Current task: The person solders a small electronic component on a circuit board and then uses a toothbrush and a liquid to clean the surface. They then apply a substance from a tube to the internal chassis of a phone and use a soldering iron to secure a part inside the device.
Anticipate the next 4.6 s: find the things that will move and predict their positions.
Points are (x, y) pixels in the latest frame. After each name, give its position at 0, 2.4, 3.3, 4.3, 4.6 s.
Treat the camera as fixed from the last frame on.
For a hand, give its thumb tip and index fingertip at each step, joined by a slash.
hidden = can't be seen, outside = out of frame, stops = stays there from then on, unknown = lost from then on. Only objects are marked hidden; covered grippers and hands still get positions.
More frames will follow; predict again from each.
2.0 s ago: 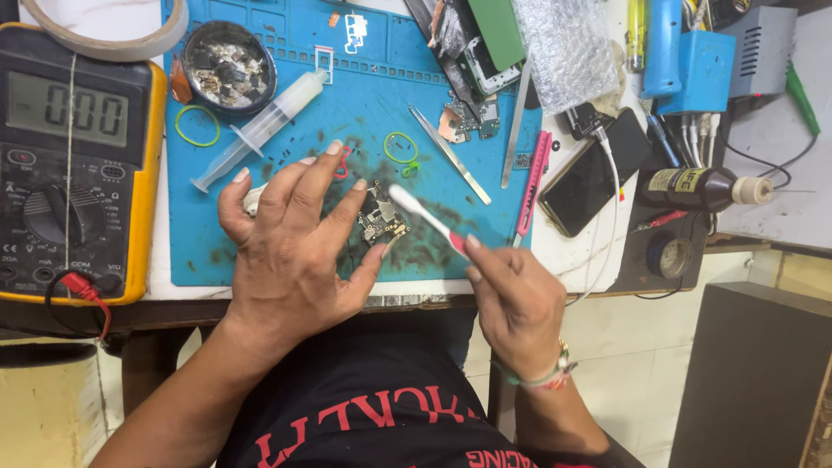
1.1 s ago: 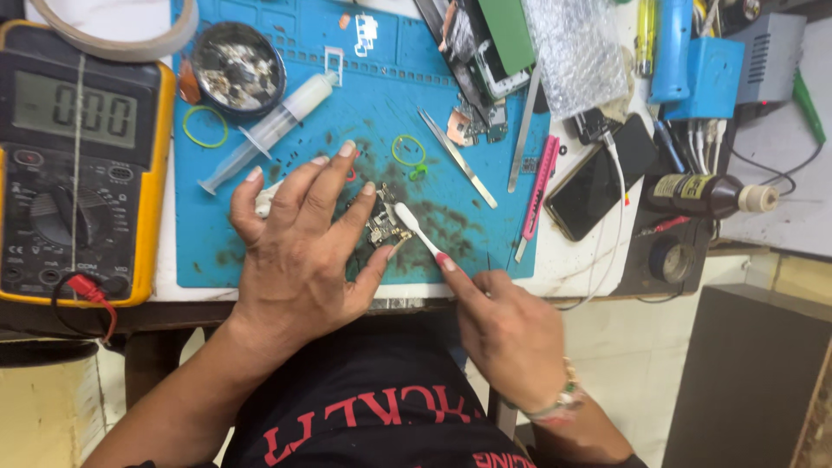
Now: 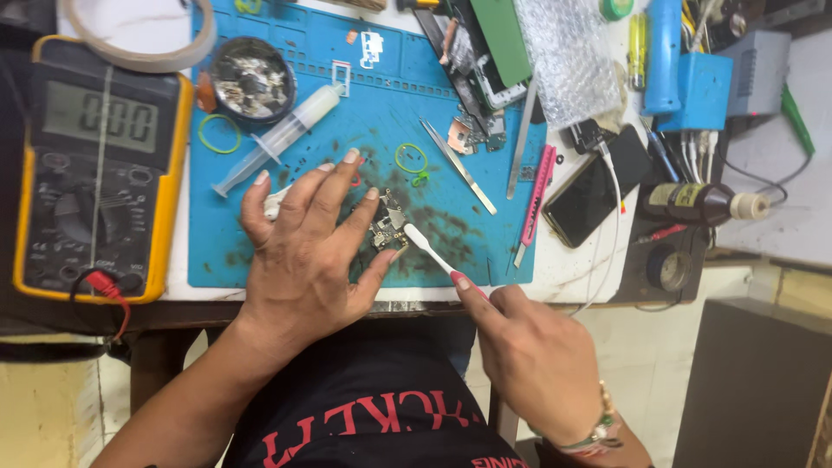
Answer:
red and white toothbrush: (456, 277) (489, 172) stops
small circuit board: (389, 222) (379, 242) (341, 260) (366, 258) (367, 260)
left hand: (391, 257)/(369, 199) (389, 279)/(359, 212) (350, 296)/(331, 217) (368, 298)/(353, 218) (368, 297)/(356, 217)

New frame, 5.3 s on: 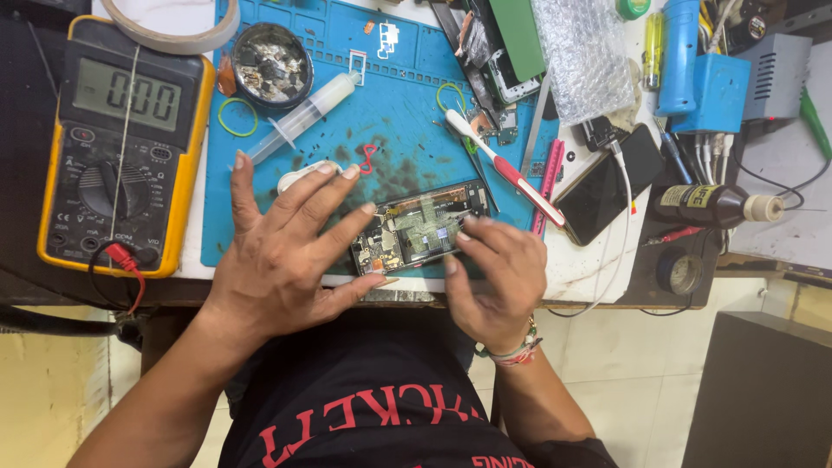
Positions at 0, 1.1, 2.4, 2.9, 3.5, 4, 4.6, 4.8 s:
left hand: (381, 279)/(363, 211) (378, 277)/(365, 225) (380, 277)/(364, 226) (381, 279)/(364, 226) (409, 287)/(403, 249) (412, 278)/(415, 246) stops
right hand: (448, 252)/(456, 236) (383, 218)/(415, 217) (397, 240)/(430, 224) (394, 245)/(426, 223) (444, 237)/(453, 231) stops

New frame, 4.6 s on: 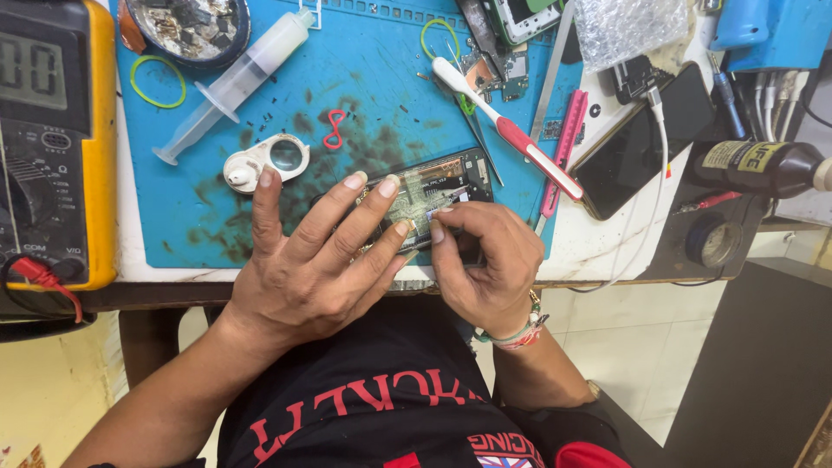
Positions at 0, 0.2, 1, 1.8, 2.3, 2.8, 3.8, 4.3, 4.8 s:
open phone chassis: (416, 203) (415, 203) (413, 201) (405, 202) (445, 172) (400, 210) (410, 207) stops
white folding magnifier loupe: (266, 162) (266, 162) (266, 162) (266, 162) (363, 155) (461, 148) (420, 253) (413, 255) (411, 255)
right hand: (440, 222)/(448, 214) (438, 221)/(446, 214) (433, 222)/(445, 214) (430, 221)/(437, 201) (226, 160)/(213, 146) (446, 167)/(489, 137) (409, 272)/(446, 264) stops

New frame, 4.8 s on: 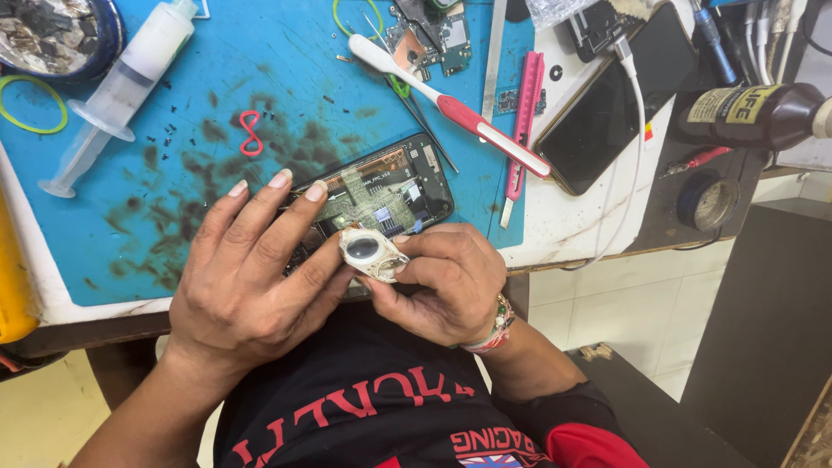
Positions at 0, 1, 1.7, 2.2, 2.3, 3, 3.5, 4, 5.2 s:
open phone chassis: (367, 199) (365, 199) (367, 199) (368, 197) (368, 196) (336, 226) (350, 216) stops
white folding magnifier loupe: (373, 254) (371, 254) (374, 253) (378, 253) (378, 252) (332, 98) stops
clear plastic syringe: (120, 97) (120, 97) (120, 97) (120, 97) (120, 97) (120, 97) (135, 75) (215, 216) (223, 266)
metal tweezers: (422, 121) (422, 121) (422, 121) (422, 121) (422, 121) (422, 121) (422, 121) (422, 121) (436, 239)
left hand: (351, 263)/(343, 229) (351, 264)/(343, 230) (346, 268)/(340, 231) (346, 267)/(342, 229) (348, 267)/(343, 229) (290, 262)/(260, 226) (143, 141)/(59, 116) (185, 231)/(115, 191) (192, 300)/(180, 257)
right hand: (366, 274)/(401, 268) (364, 274)/(400, 269) (367, 276)/(401, 271) (367, 274)/(400, 271) (370, 274)/(403, 269) (325, 206)/(343, 174) (500, 166)/(513, 152) (460, 196)/(462, 162) (408, 249)/(409, 225)

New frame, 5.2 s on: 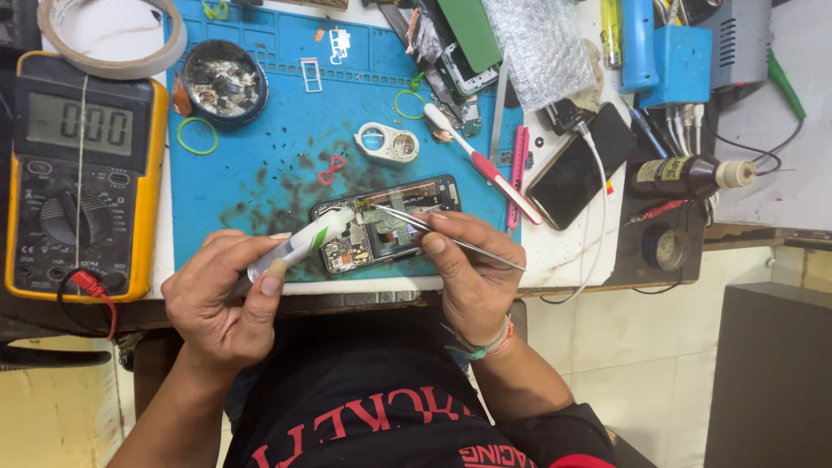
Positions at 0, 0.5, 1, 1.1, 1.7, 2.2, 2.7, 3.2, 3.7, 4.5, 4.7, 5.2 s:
clear plastic syringe: (299, 246) (300, 247) (300, 247) (300, 247) (300, 248) (305, 246) (306, 248) (253, 189) (249, 205) stops
metal tweezers: (450, 238) (439, 239) (438, 241) (438, 241) (437, 241) (442, 237) (440, 238) (507, 247) (465, 264) (465, 265) (462, 263) (452, 269)
left hand: (279, 263)/(276, 232) (276, 264)/(277, 232) (274, 262)/(275, 233) (274, 263)/(275, 233) (274, 265)/(275, 234) (281, 265)/(278, 234) (284, 267)/(281, 236) (263, 214)/(229, 183) (384, 260)/(382, 235) stops
right hand: (431, 239)/(433, 220) (419, 243)/(422, 224) (419, 243)/(421, 225) (419, 243)/(421, 225) (419, 244)/(420, 226) (431, 241)/(432, 222) (427, 242)/(428, 221) (496, 247)/(503, 229) (442, 253)/(445, 243) (441, 250)/(445, 244) (437, 251)/(441, 243) (426, 251)/(432, 245)

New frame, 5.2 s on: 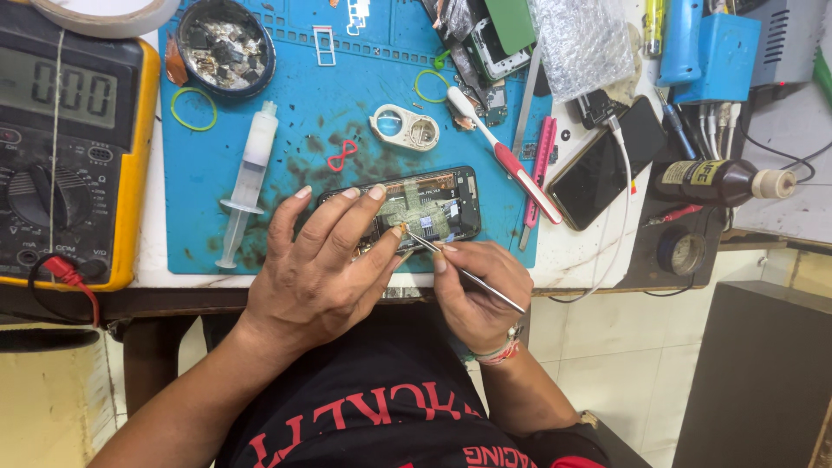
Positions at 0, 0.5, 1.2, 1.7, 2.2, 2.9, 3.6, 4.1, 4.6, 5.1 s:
open phone chassis: (402, 213) (399, 213) hidden hidden (383, 235) (395, 223) stops
metal tweezers: (465, 272) (468, 279) (512, 101) stops
grey corded soldering iron: hidden hidden hidden hidden (348, 108) (510, 309) (489, 311) stops
left hand: (395, 261)/(394, 233) (393, 261)/(391, 231) (387, 269)/(387, 237) (387, 271)/(390, 241) (385, 278)/(386, 243) (386, 269)/(391, 241) (386, 264)/(392, 238) stops
right hand: (439, 251)/(447, 247) (443, 257)/(452, 253) (24, 56)/outside unknown

